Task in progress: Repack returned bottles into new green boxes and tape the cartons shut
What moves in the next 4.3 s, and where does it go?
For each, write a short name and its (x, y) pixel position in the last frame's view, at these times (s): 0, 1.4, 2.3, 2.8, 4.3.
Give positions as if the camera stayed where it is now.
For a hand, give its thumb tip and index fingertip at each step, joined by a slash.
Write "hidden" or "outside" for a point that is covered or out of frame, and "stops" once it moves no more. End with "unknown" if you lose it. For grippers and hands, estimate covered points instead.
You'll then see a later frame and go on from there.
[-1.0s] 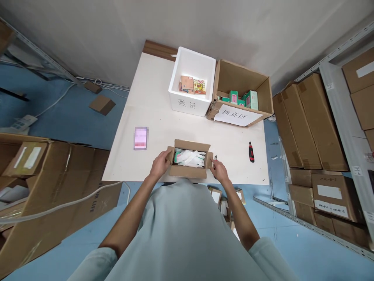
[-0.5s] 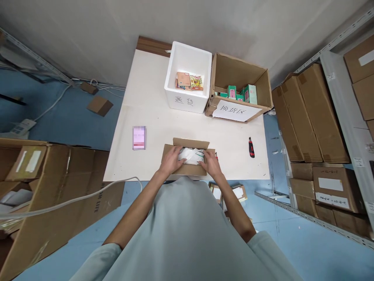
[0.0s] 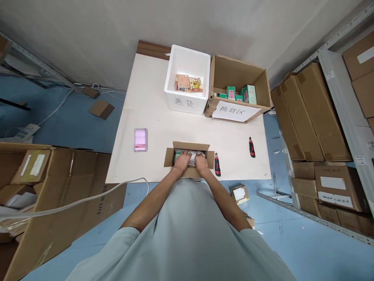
white packing paper bunch: (192, 159) (188, 135) (192, 134) stops
green bottle box: (178, 156) (178, 156) (189, 158) (188, 157) (192, 160)
left hand: (186, 158)/(190, 157) (181, 132)/(185, 131) (182, 155)/(187, 152) (181, 160)/(187, 155) (179, 162)/(189, 155)
right hand: (197, 162)/(197, 157) (192, 131)/(192, 131) (196, 161)/(194, 159) (195, 158)/(191, 155) (197, 165)/(195, 151)

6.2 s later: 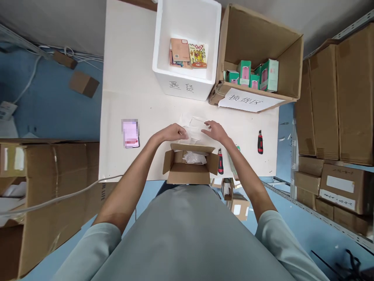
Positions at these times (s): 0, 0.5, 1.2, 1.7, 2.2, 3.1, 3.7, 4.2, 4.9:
white packing paper bunch: (193, 129) (187, 133) (189, 138) (193, 126) (192, 162) (190, 159) (186, 136) (178, 128) (188, 155)
left hand: (189, 138)/(186, 140) (177, 125)/(179, 123) (185, 135)/(189, 131) (186, 121)/(190, 121) (189, 164)/(193, 164) (181, 143)/(184, 130) (182, 132)/(183, 135) (171, 129)/(175, 129) (181, 148)/(187, 145)
right hand: (202, 130)/(204, 124) (190, 142)/(193, 119) (193, 135)/(190, 132) (196, 125)/(192, 119) (197, 167)/(197, 161) (201, 146)/(200, 133) (191, 137)/(190, 137) (183, 129)/(179, 125) (192, 152)/(189, 147)

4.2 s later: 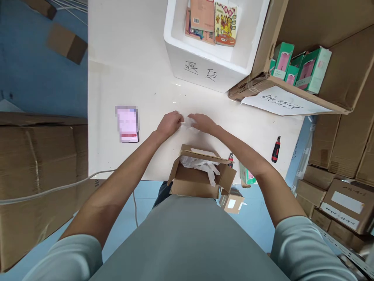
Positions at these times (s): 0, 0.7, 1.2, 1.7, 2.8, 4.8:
small brown cardboard carton: (200, 173) (200, 173) (200, 173) (200, 173) (204, 179) (264, 239)
white packing paper bunch: (188, 123) (206, 173) (206, 171) (201, 166) (204, 175) (264, 236)
left hand: (179, 124)/(183, 123) (199, 165)/(208, 161) (198, 174)/(205, 170) (162, 154)/(173, 149) (190, 172)/(189, 156) (273, 231)/(265, 217)
right hand: (193, 125)/(188, 118) (212, 170)/(207, 161) (212, 177)/(209, 165) (232, 174)/(225, 169) (222, 192)/(219, 180) (265, 259)/(255, 244)

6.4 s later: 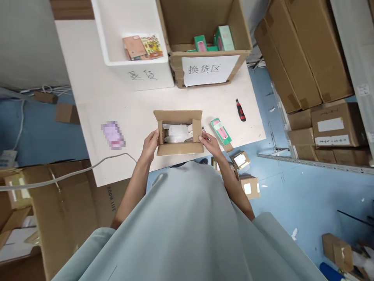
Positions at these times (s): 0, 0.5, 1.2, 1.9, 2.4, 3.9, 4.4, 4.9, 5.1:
small brown cardboard carton: (179, 133) (161, 138) (165, 138) stops
white packing paper bunch: (178, 133) (161, 138) (164, 136) stops
green bottle box: (220, 132) (220, 132) (218, 131) (219, 127) (223, 132) (213, 134) (218, 134) (222, 134) (229, 128)
left hand: (159, 128)/(163, 131) (142, 134)/(144, 135) (209, 136)/(217, 122) (210, 135)/(208, 130) (222, 140)/(216, 138) (204, 115)/(208, 114) unknown
right hand: (198, 136)/(198, 133) (183, 138)/(184, 135) (222, 141)/(223, 133) (225, 124)/(231, 116) (217, 135)/(229, 131) unknown

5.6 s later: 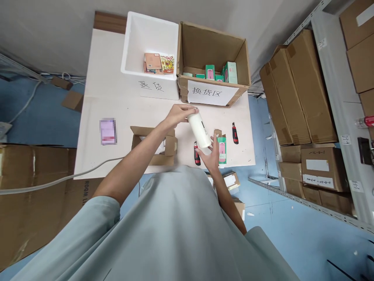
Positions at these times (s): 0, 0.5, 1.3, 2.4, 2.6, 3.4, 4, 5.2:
green bottle box: (221, 149) (221, 149) (221, 149) (221, 149) (220, 149) (214, 153) (207, 155) (198, 147)
white bottle: (199, 129) (206, 136) (208, 137) (209, 135) (208, 130) (211, 126) (202, 127) (196, 133)
left hand: (203, 110)/(197, 110) (203, 113)/(199, 116) (210, 114)/(206, 119) (214, 122)/(208, 117) (211, 121)/(203, 114) (213, 118)/(206, 110) (205, 120)/(201, 110) (199, 132)/(195, 125)
right hand: (199, 147)/(213, 133) (214, 142)/(199, 144) (206, 153)/(212, 144) (217, 143)/(208, 146) (216, 145)/(225, 141) (215, 161)/(220, 151) (210, 163)/(214, 151) (196, 157)/(208, 143)

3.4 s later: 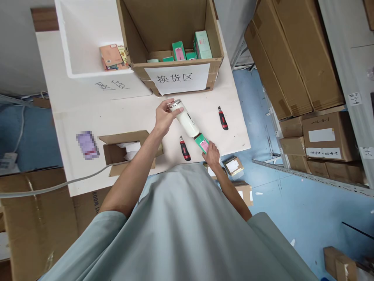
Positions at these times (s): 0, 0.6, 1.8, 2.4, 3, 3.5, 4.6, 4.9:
small brown cardboard carton: (126, 153) (126, 153) (126, 153) (126, 153) (126, 153) (126, 153) (126, 153) (134, 158)
green bottle box: (203, 144) (196, 149) (184, 142) (186, 147) (191, 134) (160, 27) (148, 36) (148, 36)
white bottle: (185, 119) (174, 122) (170, 130) hidden hidden hidden hidden hidden
left hand: (183, 109)/(176, 101) (175, 113)/(168, 102) (171, 129)/(168, 121) (171, 127)/(174, 126) (183, 141)/(178, 129) (153, 39)/(145, 27) (104, 153)/(115, 156) (117, 157)/(126, 151)
right hand: (205, 153)/(209, 142) (199, 157)/(200, 143) (180, 155)/(189, 137) (174, 151)/(185, 136) (189, 129)/(182, 130) (160, 32)/(163, 25) (150, 154)/(159, 148) unknown

